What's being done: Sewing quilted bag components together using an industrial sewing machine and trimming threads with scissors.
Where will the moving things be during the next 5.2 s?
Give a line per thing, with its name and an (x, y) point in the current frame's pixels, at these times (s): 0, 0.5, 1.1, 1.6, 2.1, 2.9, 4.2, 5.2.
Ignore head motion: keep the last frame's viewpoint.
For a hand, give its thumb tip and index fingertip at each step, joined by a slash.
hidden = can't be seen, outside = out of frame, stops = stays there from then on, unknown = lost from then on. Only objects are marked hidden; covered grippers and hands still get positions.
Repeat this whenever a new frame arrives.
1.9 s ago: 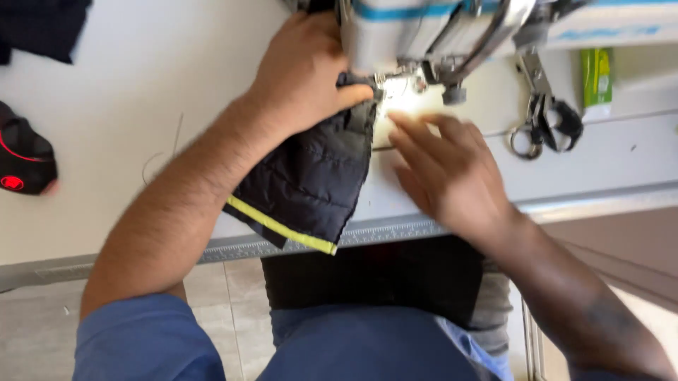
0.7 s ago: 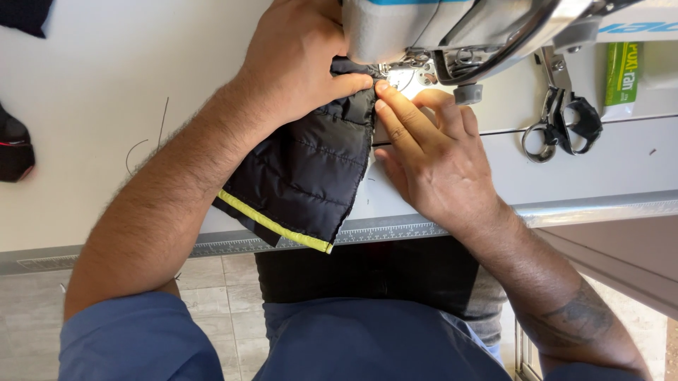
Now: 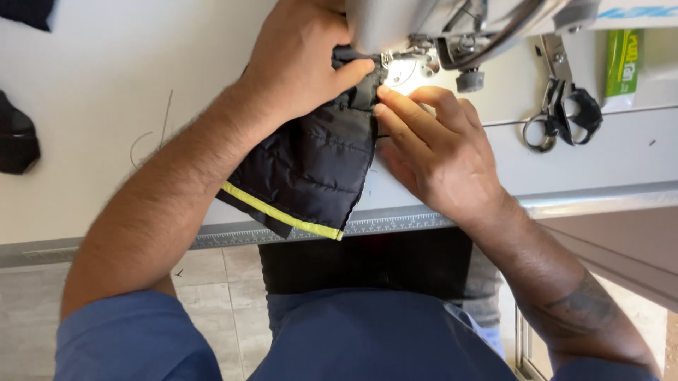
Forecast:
black quilted fabric piece with yellow trim: (323, 143) (339, 153) (332, 156) (363, 154) (368, 151) (376, 158) (368, 145) (330, 83)
left hand: (373, 67)/(347, 62) (359, 82)/(364, 60) (362, 60)/(335, 51) (372, 75)/(353, 77) (368, 71)/(353, 72) (378, 109)/(375, 106) (353, 130)/(359, 125) (383, 192)/(396, 141)
right hand: (386, 139)/(383, 114) (383, 158)/(367, 138) (365, 161)/(353, 141) (408, 169)/(389, 154) (423, 137)/(404, 122) (416, 145)/(401, 129) (408, 153)/(396, 136) (404, 168)/(404, 164)

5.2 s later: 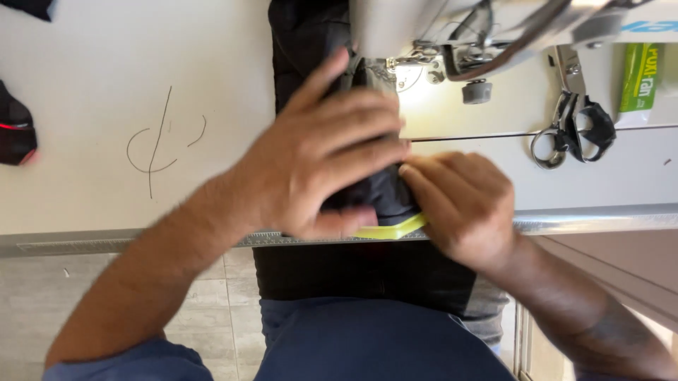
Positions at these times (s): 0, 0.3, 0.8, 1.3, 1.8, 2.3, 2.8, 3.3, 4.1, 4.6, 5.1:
black quilted fabric piece with yellow trim: (328, 79) (362, 95) (361, 96) (361, 105) (344, 101) (343, 98) (336, 114) (331, 112) (337, 107) (336, 105) (332, 97)
left hand: (379, 199)/(396, 144) (374, 257)/(390, 162) (340, 175)/(382, 159) (348, 176)/(385, 169) (362, 193)/(391, 187) (322, 190)/(373, 185) (263, 213)/(308, 182) (361, 211)/(365, 203) (359, 207)/(370, 202) (359, 209)/(365, 205) (361, 197)/(370, 193)
right hand: (404, 173)/(404, 168) (412, 202)/(401, 194) (399, 216)/(386, 207) (388, 214)/(382, 210) (392, 210)/(385, 204) (385, 215)/(380, 215) (382, 219)/(374, 214) (379, 225)/(375, 214) (397, 205)/(392, 199) (392, 180)/(386, 164) (394, 159)/(389, 146)

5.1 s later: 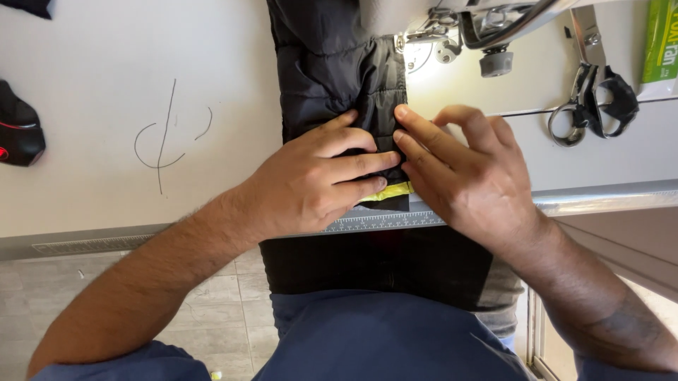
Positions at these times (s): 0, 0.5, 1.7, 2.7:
black quilted fabric piece with yellow trim: (341, 85) (338, 60) (337, 54) (316, 1)
left hand: (374, 187)/(384, 182) (381, 149)/(384, 145) (377, 143)/(383, 137) (364, 72)/(370, 71)
right hand: (407, 146)/(402, 133) (419, 114)/(414, 98) (416, 157)/(411, 144) (417, 126)/(413, 109)

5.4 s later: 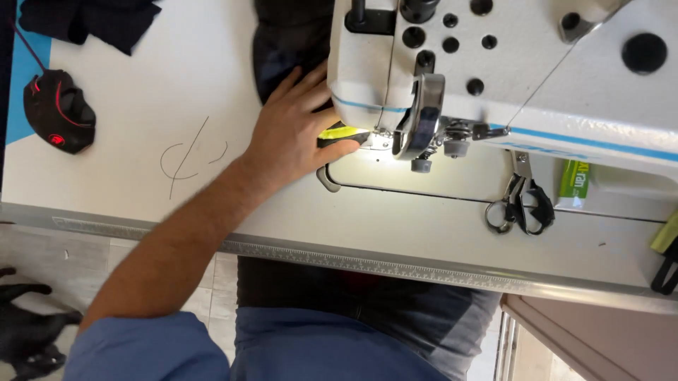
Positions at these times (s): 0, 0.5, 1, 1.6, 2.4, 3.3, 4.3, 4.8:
black quilted fabric piece with yellow trim: (291, 51) (200, 91) (166, 144) (208, 172) (245, 159) (217, 179) (232, 220) (232, 250)
large metal scissors with black handles: (521, 185) (521, 185) (514, 188) (510, 224) (417, 288) (368, 336) (351, 323) (317, 307)
left hand: (358, 147)/(352, 109) (279, 189)/(284, 167) (298, 242)/(276, 211) (344, 238)/(337, 241) (378, 229)/(372, 224) (209, 205)/(216, 197) (269, 235)/(255, 240) (258, 218)/(259, 229)

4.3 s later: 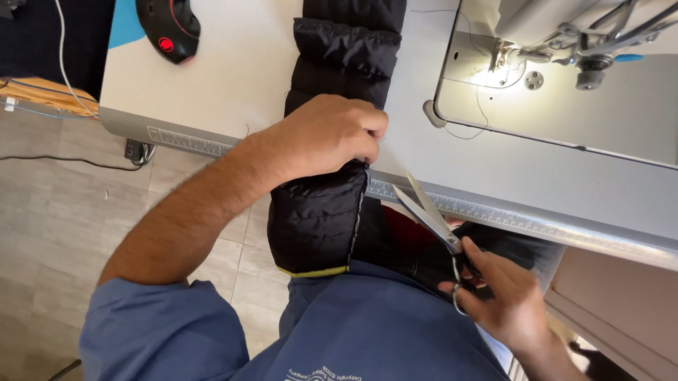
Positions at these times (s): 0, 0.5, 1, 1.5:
black quilted fabric piece with yellow trim: (334, 132) (356, 146) (370, 150) (372, 147)
large metal scissors with black handles: (453, 243) (423, 222) (423, 206) (422, 206)
left hand: (366, 154)/(355, 155) (388, 115)/(389, 127) (377, 112)/(378, 120) (376, 118)/(378, 124)
right hand: (443, 288)/(465, 242) (397, 255)/(428, 224) (388, 241)/(425, 206) (391, 245)/(426, 207)

